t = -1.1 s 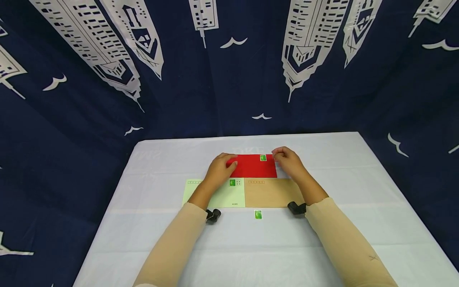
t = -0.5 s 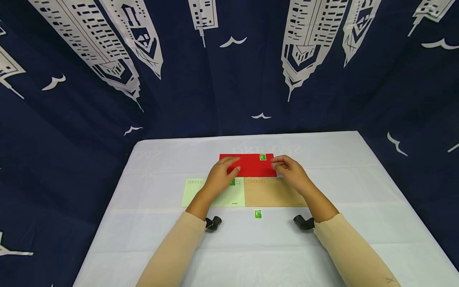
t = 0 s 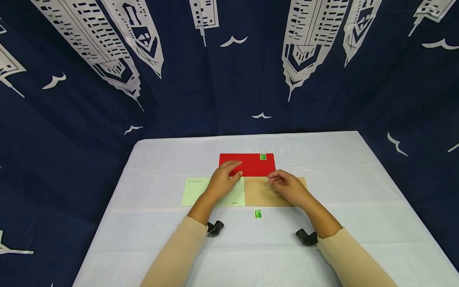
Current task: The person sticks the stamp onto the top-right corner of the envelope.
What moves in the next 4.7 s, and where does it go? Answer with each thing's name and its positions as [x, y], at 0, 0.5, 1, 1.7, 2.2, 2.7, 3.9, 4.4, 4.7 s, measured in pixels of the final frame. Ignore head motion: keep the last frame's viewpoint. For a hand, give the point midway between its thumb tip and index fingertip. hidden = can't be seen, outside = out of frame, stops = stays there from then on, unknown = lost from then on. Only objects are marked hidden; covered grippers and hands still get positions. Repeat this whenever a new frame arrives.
small green postage stamp: [258, 214] [258, 214] [258, 214] [258, 214] [257, 214] [257, 214] [282, 192] [291, 187] [294, 184]
left hand: [247, 167] [250, 172] [252, 176] stops
right hand: [274, 181] [272, 198] [269, 210] [266, 214] [266, 215] [267, 213] [292, 192] [300, 187] [303, 185]

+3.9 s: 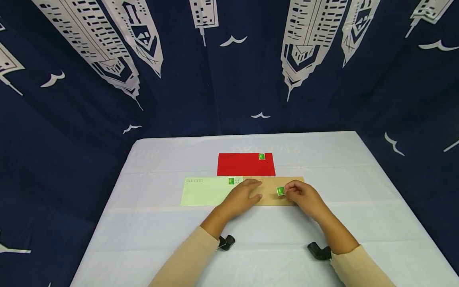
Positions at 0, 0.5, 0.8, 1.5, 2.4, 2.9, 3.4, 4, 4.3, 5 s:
small green postage stamp: [281, 191] [290, 186] [293, 183] stops
right hand: [290, 191] [299, 186] [301, 184] [304, 181] stops

